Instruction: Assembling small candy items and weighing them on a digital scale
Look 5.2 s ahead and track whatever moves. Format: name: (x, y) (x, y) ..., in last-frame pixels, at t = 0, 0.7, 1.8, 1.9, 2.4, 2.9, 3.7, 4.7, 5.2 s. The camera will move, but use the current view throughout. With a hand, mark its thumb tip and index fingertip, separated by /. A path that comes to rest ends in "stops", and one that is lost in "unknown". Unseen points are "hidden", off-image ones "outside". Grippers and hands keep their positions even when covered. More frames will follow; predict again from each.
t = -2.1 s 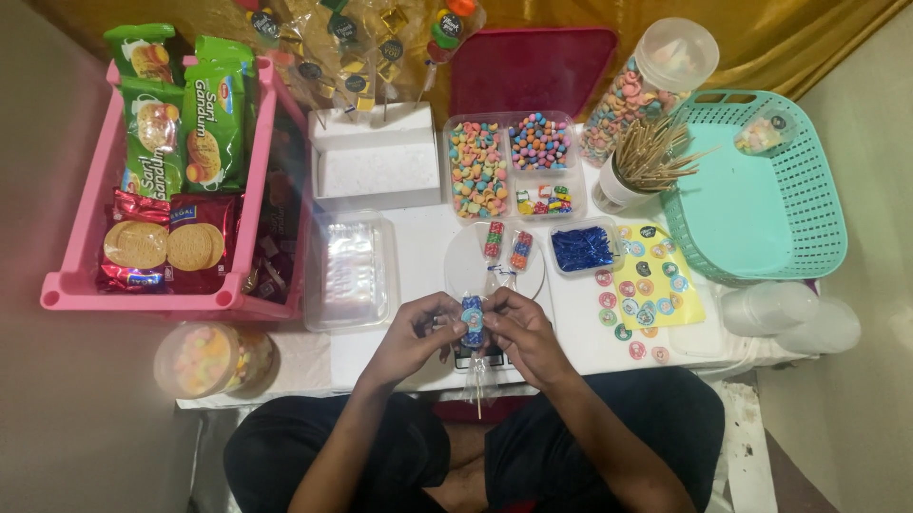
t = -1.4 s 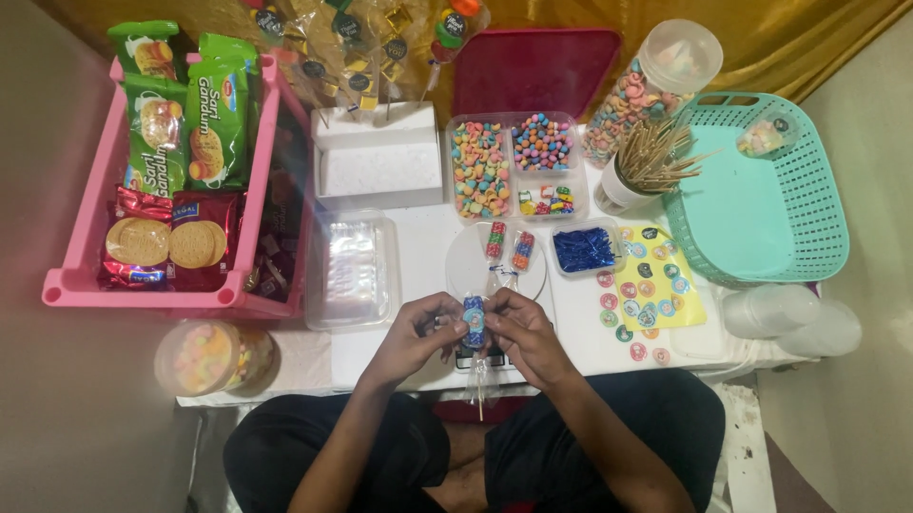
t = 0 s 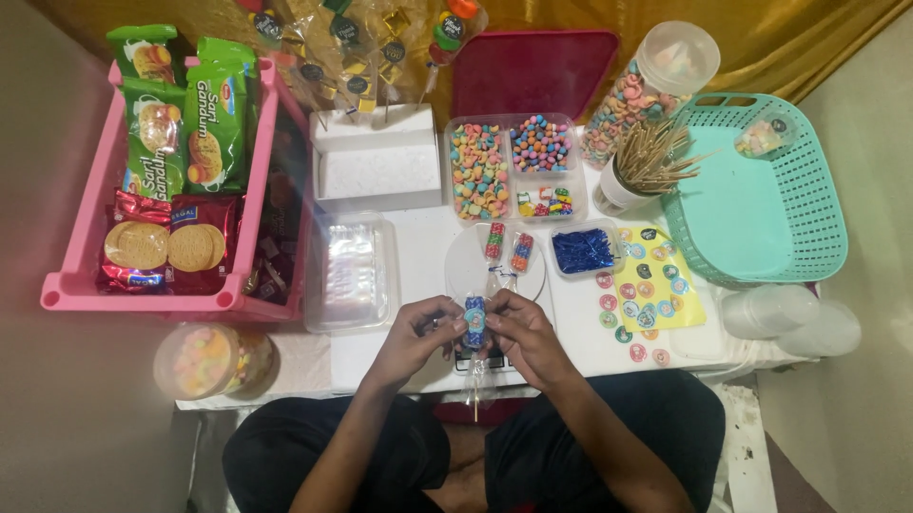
wrapped blue candy skewer: (474, 325) (475, 325) (464, 326) (457, 322) (453, 315) (481, 292) (497, 276) (441, 106) (423, 111)
left hand: (463, 324)/(466, 325) (465, 325)/(464, 327) (459, 318)/(456, 317) (452, 311)/(448, 312) (446, 306)/(444, 307) (435, 287)/(445, 301) (451, 289)/(453, 308) stops
right hand: (488, 314)/(487, 312) (488, 313)/(485, 312) (479, 323)/(474, 315) (478, 325)/(469, 312) (454, 348)/(458, 345) (472, 328)/(480, 328) (486, 312)/(490, 314) (434, 134)/(433, 123) (424, 137)/(421, 128)

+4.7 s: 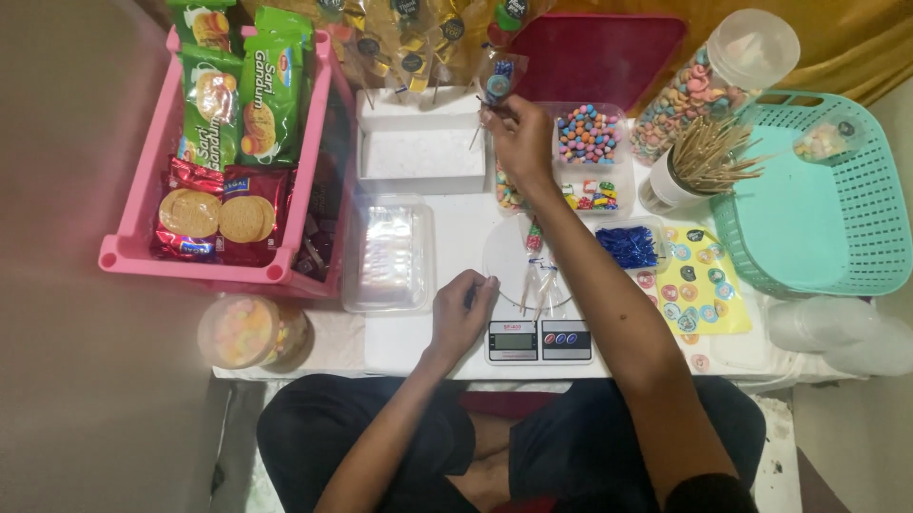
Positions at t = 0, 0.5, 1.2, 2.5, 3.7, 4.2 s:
wrapped blue candy skewer: (498, 86) (476, 90) (477, 94) (485, 97) stops
left hand: (492, 278)/(489, 296) (492, 282)/(486, 295) (498, 280)/(487, 297) (489, 280)/(484, 275) (495, 279)/(489, 277) (496, 281)/(490, 278)
right hand: (486, 115)/(485, 104) (473, 118)/(471, 108) (473, 121)/(472, 117) (707, 277)/(692, 274) (679, 264)/(675, 258) (695, 275)/(695, 268)

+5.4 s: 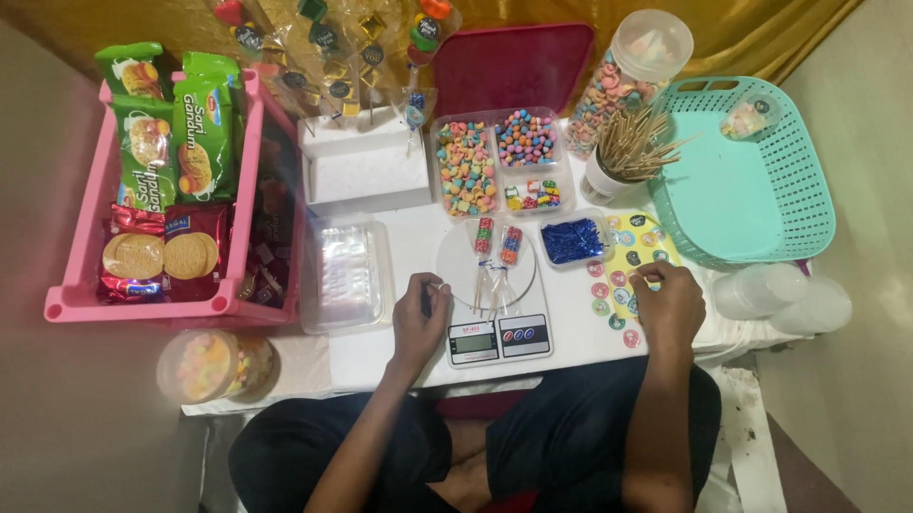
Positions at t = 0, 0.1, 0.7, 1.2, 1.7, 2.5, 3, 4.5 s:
wrapped red and green candy skewer: (484, 237) (484, 237) (484, 237) (484, 237) (468, 240) (462, 269) (467, 282) (470, 294)
round orange sticker: hidden hidden (647, 247) (603, 246) (596, 251) (479, 267) (467, 280) (467, 294)
left hand: (445, 286)/(439, 285) (445, 287)/(439, 286) (442, 286)/(440, 288) (481, 263)/(462, 261) (462, 274)/(454, 274) (442, 298)/(445, 287) (458, 300)/(456, 299) (463, 303)/(458, 313)
right hand: (636, 283)/(640, 277) (637, 281)/(640, 278) (644, 257)/(654, 244) (606, 251)/(610, 243) (594, 253)/(597, 248) (479, 273)/(481, 263) (471, 281)/(475, 277) (468, 291)/(472, 282)

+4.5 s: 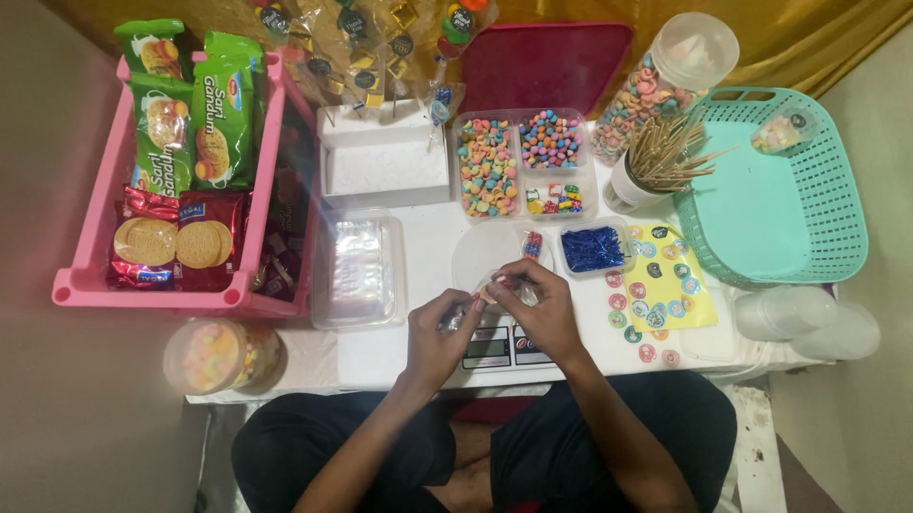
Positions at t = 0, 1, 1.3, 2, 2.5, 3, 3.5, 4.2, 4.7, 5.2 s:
wrapped red and green candy skewer: (488, 291) (476, 301) (468, 309) (474, 301) (475, 303) (469, 303) (475, 301) (469, 306) stops
round orange sticker: (486, 292) (474, 304) (467, 313) (472, 300) (472, 301) (469, 305) (472, 299) (468, 306) stops
left hand: (482, 301)/(476, 311) (471, 297)/(471, 291) (465, 296)/(467, 293) (474, 306)/(468, 286) (472, 312)/(467, 291) (459, 296)/(462, 293) (473, 314)/(467, 299) (459, 296)/(464, 303) stops
right hand: (487, 288)/(492, 280) (481, 303)/(482, 284) (474, 313)/(474, 293) (484, 302)/(482, 279) (484, 300)/(481, 284) (471, 316)/(474, 274) (483, 296)/(480, 275) (479, 300)/(474, 282) stops

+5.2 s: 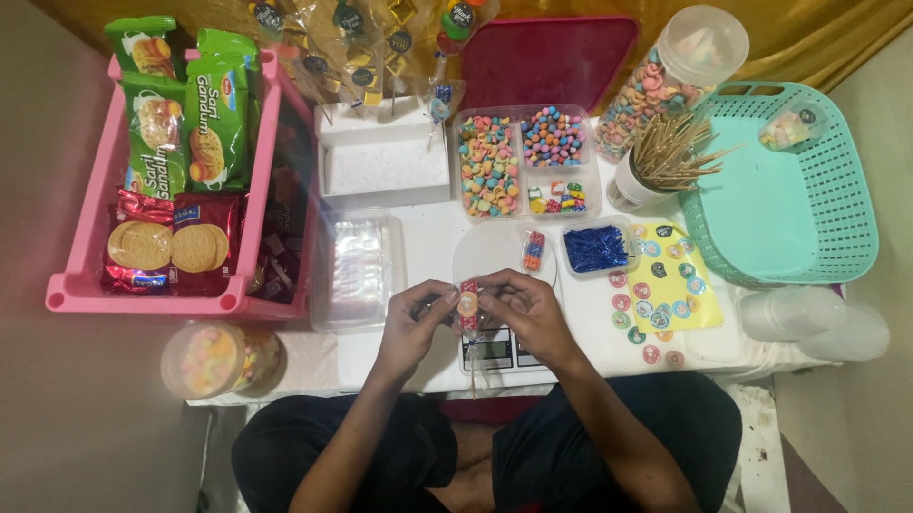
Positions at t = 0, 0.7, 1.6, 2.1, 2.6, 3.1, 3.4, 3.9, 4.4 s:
left hand: (456, 295)/(463, 300) (460, 296)/(465, 296) (462, 304)/(461, 298) (462, 301)/(461, 301) (461, 302)/(462, 301) (459, 300)/(463, 304) (456, 299)/(461, 302) (460, 306)/(461, 303) (471, 318)/(462, 304)
right hand: (481, 301)/(474, 281) (482, 299)/(477, 278) (471, 297)/(482, 305) (475, 306)/(476, 296) stops

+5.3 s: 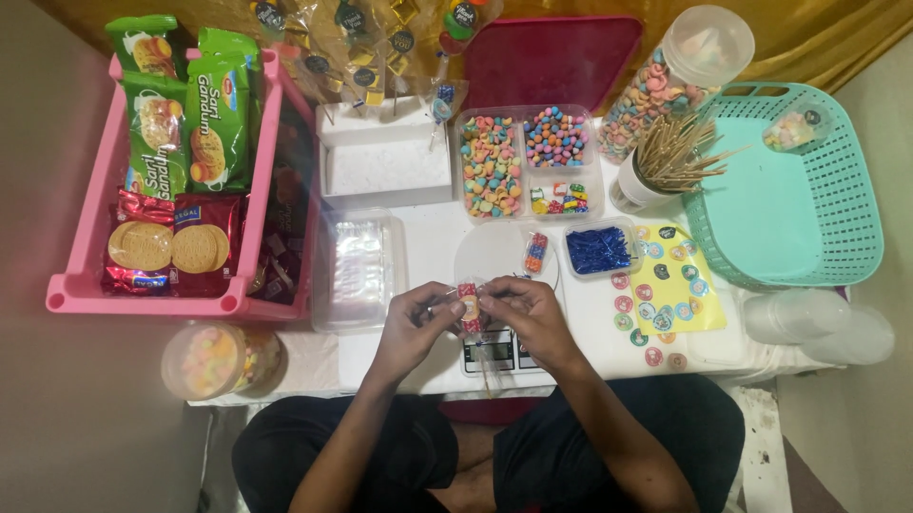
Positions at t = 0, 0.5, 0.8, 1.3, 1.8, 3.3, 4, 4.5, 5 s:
left hand: (463, 307)/(465, 301) (460, 306)/(464, 301) (457, 305)/(463, 303) (461, 306)/(461, 302) (465, 308)/(466, 299) (464, 307)/(466, 300) (458, 305)/(465, 299) (478, 338)/(475, 319) (479, 335)/(477, 315)

